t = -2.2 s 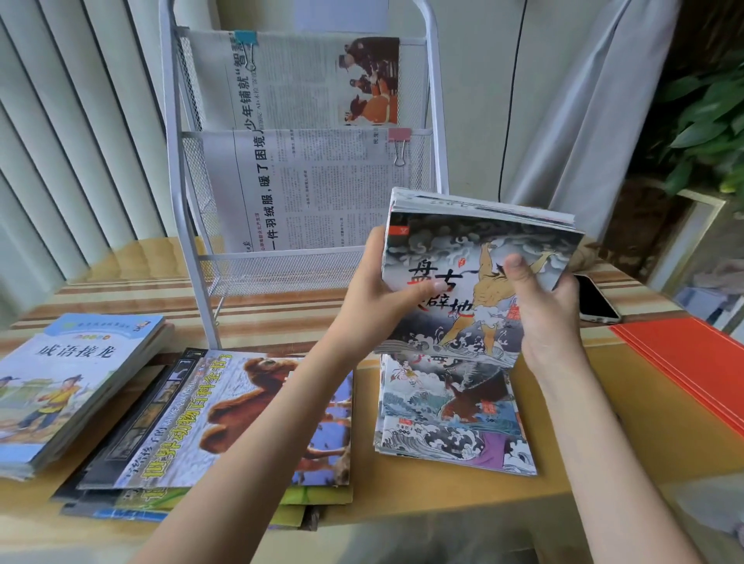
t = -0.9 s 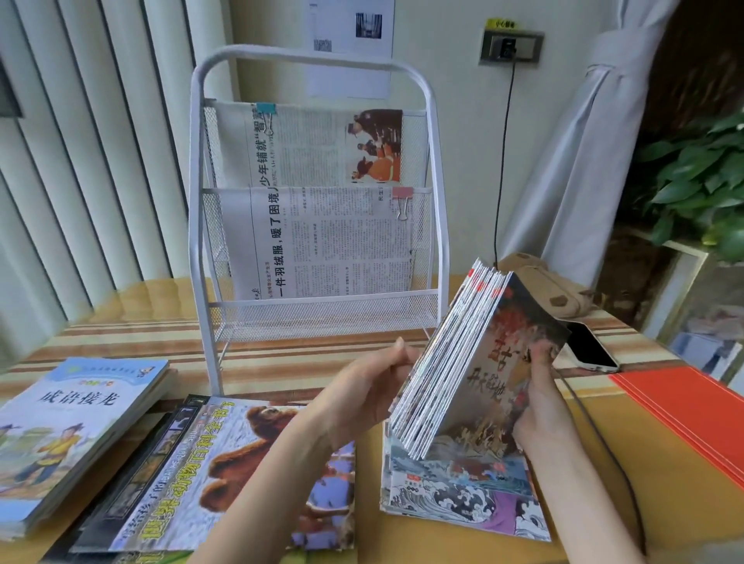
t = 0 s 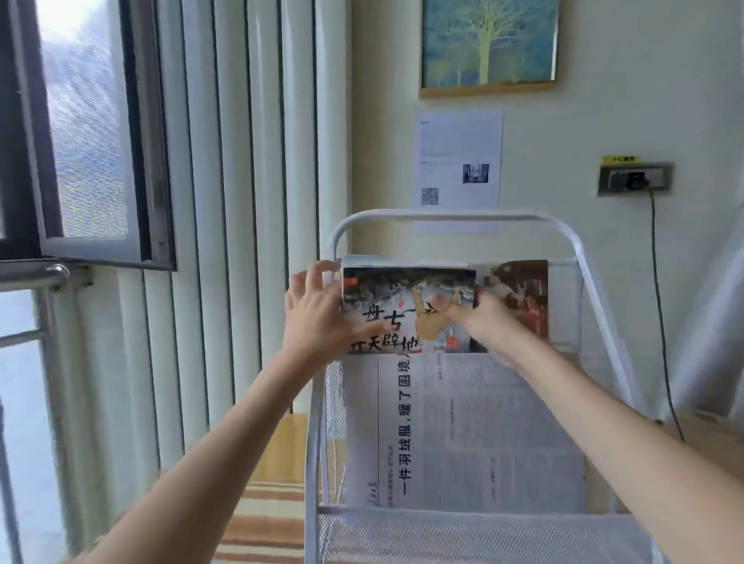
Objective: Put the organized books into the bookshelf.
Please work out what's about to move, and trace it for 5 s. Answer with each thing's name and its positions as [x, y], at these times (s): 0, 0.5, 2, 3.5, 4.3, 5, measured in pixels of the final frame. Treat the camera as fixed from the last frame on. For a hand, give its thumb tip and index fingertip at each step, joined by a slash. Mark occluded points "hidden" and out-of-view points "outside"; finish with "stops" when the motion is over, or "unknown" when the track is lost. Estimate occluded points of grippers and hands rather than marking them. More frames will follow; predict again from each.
stack of dark Pangu picture books: [409, 320] [405, 332] [402, 337] stops
stack of Nezha picture books with wave covers: hidden hidden outside [547, 313] [526, 329] [551, 339]
left hand: [398, 329]/[355, 274] [371, 306]/[360, 260] outside [521, 327]/[476, 254] [506, 311]/[478, 301] [479, 377]/[465, 322]
right hand: [422, 302]/[428, 294] [441, 314]/[485, 359] outside [540, 320]/[593, 268] [528, 309]/[534, 288] [550, 392]/[541, 356]

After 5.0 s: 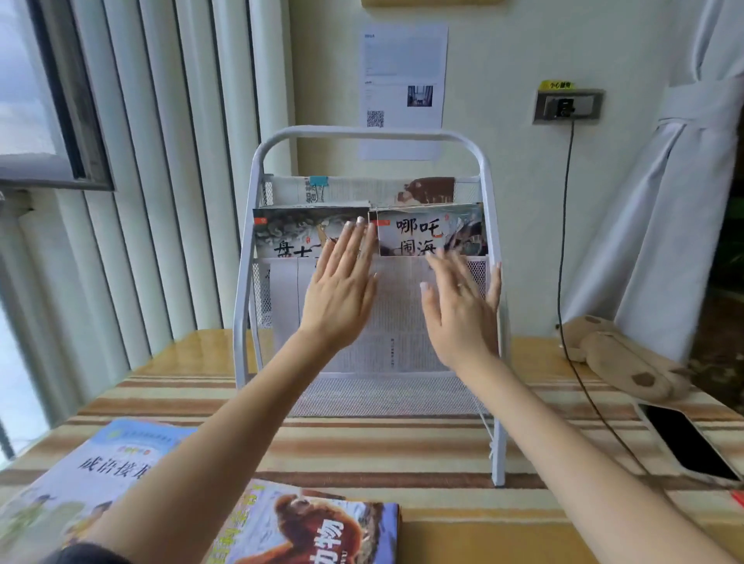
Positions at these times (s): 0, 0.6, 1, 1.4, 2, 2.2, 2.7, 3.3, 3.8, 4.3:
stack of animal books with camel cover: [320, 533] outside outside outside outside [262, 527] [300, 511] [332, 296] [323, 318] [318, 320]
left hand: [375, 272]/[368, 227] outside/[238, 563] outside outside [146, 560]/[124, 531] [174, 486]/[167, 461] [258, 449]/[237, 414] [303, 265]/[270, 263] [290, 289]/[240, 239] [275, 293]/[256, 275]
right hand: [426, 280]/[429, 255] [275, 516]/[318, 490] [277, 516]/[321, 538] outside/[302, 559] [292, 550]/[309, 497] [320, 511]/[356, 490] [345, 483]/[358, 465] [355, 306]/[379, 338] [356, 316]/[371, 318] [364, 324]/[379, 332]

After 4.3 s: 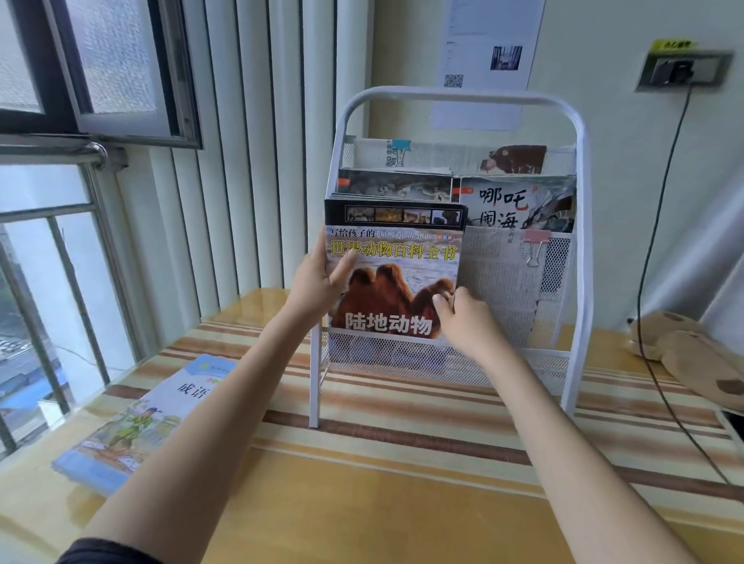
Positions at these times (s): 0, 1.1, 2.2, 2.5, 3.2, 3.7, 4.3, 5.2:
stack of idiom books with blue cover: [145, 424] [145, 424] [204, 426] [318, 441] [472, 460] [251, 453] [178, 417] [563, 242]
green idiom story book: hidden hidden hidden [156, 435] [156, 435] [154, 442] [148, 400] [584, 205]
left hand: [352, 254]/[333, 236] [235, 333]/[211, 328] [207, 375]/[207, 371] [291, 434]/[289, 387] [256, 377]/[261, 407] [183, 426]/[151, 433] [141, 412]/[158, 384] [528, 245]/[475, 227]
right hand: [436, 292]/[449, 302] [324, 401]/[325, 399] [222, 411]/[243, 396] [338, 435]/[349, 387] [522, 444]/[509, 404] [287, 392]/[286, 398] [177, 357]/[240, 325] [572, 217]/[586, 202]

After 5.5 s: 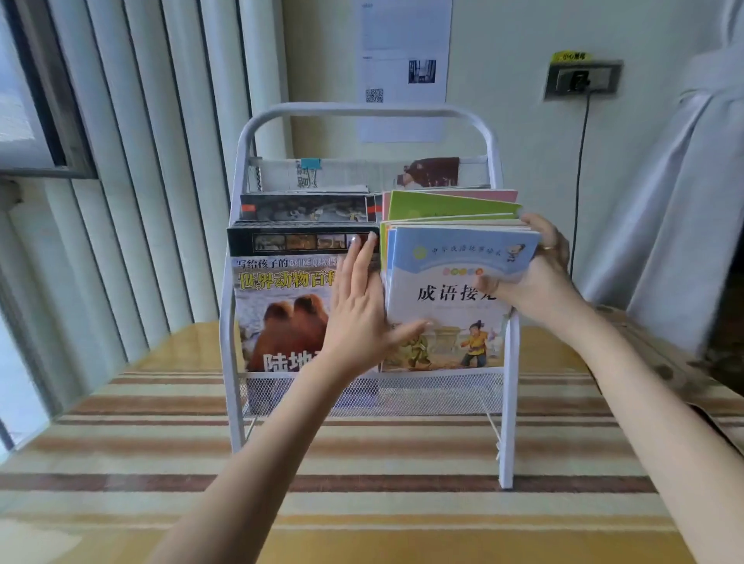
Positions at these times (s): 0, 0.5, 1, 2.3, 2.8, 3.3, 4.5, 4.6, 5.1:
stack of Nezha picture books with wave covers: [375, 207] [375, 207] [375, 207] [375, 207] [375, 207] [375, 207] [375, 207] [375, 207] [432, 215]
stack of animal books with camel cover: [300, 314] [300, 314] [300, 314] [300, 314] [300, 314] [300, 314] [314, 318] stops
stack of idiom books with blue cover: [451, 300] [445, 324] stops
green idiom story book: [451, 273] [437, 291] [433, 307] hidden hidden hidden hidden hidden hidden
left hand: [433, 316]/[387, 256] [409, 305]/[381, 260] [419, 326]/[382, 262] [410, 344]/[379, 302] [408, 352]/[403, 338] [387, 327]/[387, 331] [282, 265]/[257, 228] [283, 276]/[239, 226] [342, 198]/[342, 173]
right hand: [466, 280]/[488, 228] [426, 234]/[430, 204] [412, 214]/[434, 247] [371, 241]/[378, 234] [424, 231]/[438, 264] [376, 251]/[403, 238] [306, 235]/[329, 220] [304, 231]/[328, 220] [347, 202]/[377, 192]

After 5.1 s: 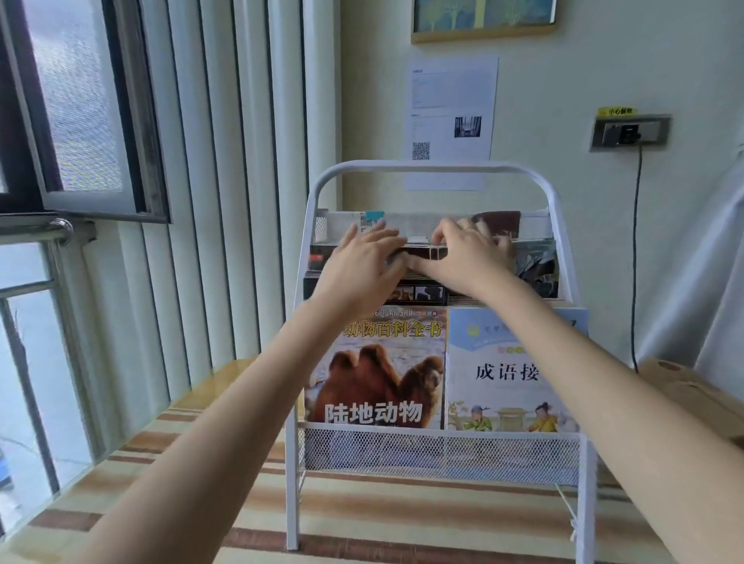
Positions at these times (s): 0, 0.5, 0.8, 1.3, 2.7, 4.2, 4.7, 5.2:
stack of dark Pangu picture books: [366, 258] [367, 258] [367, 258] [364, 258] [358, 258] [368, 259] [382, 263] [378, 261]
left hand: [407, 250]/[405, 226] [414, 253]/[420, 235] [413, 255]/[420, 237] [409, 257]/[416, 241] [406, 258]/[413, 243] [434, 241]/[437, 232] [443, 230]/[418, 247] [364, 239]/[367, 241]
right hand: [408, 253]/[436, 243] [431, 250]/[436, 242] [424, 249]/[424, 232] [418, 246]/[431, 247] [427, 244]/[430, 252] [555, 312]/[545, 326] [606, 240]/[601, 226] [444, 225]/[433, 222]

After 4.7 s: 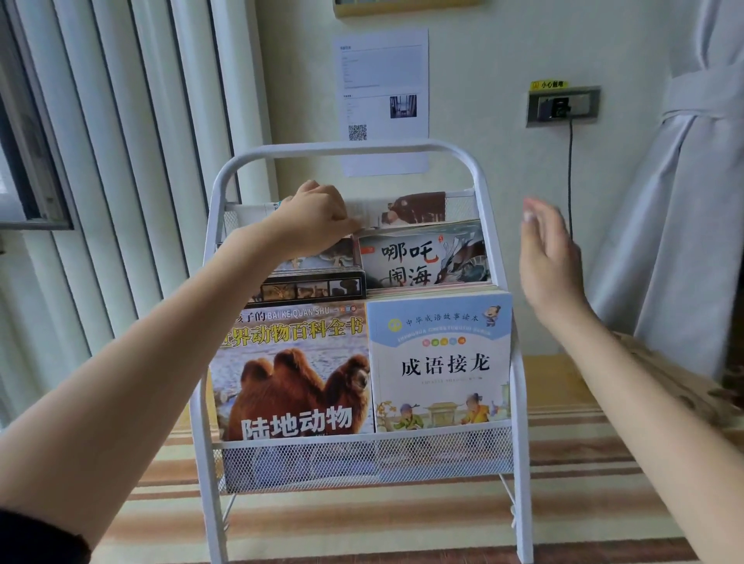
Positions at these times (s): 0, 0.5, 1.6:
stack of dark Pangu picture books: [302, 258] [297, 255] [283, 260]
left hand: [363, 217]/[341, 237] [276, 233]/[284, 235] [271, 303]/[242, 248]
right hand: [527, 217]/[524, 202] [362, 212]/[354, 210] [374, 330]/[388, 276]

